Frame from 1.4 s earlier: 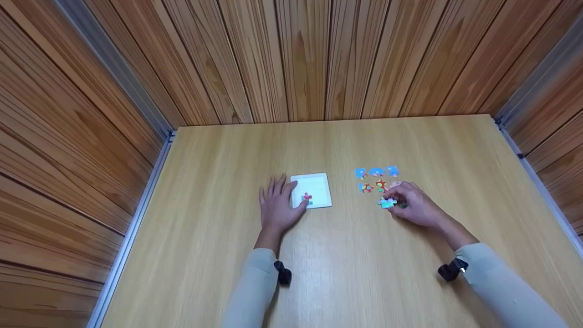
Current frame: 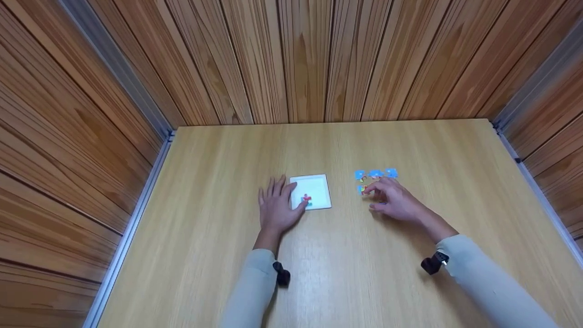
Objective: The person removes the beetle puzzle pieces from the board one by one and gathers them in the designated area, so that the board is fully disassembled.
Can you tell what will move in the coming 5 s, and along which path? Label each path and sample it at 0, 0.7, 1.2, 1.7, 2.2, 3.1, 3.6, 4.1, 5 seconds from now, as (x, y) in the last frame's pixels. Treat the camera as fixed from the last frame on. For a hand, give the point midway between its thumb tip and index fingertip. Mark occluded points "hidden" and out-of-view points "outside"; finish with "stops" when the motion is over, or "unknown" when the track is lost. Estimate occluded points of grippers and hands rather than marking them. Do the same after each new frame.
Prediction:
red and green puzzle piece: (307, 200) (306, 200) (310, 199) (311, 199) (312, 201) (312, 200) (313, 200) (315, 199) (327, 197)
right hand: (371, 202) (347, 197) (327, 196) (318, 197) (314, 201) (316, 202) (316, 202) (319, 200) (331, 197)

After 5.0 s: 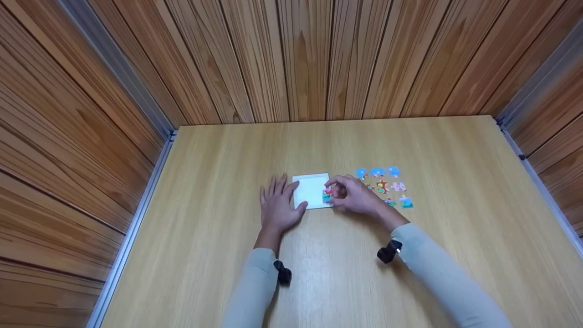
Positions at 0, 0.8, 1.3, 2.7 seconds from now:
red and green puzzle piece: (328, 195) (350, 186) (365, 187) (369, 204)
right hand: (332, 195) (354, 187) (369, 188) (373, 203)

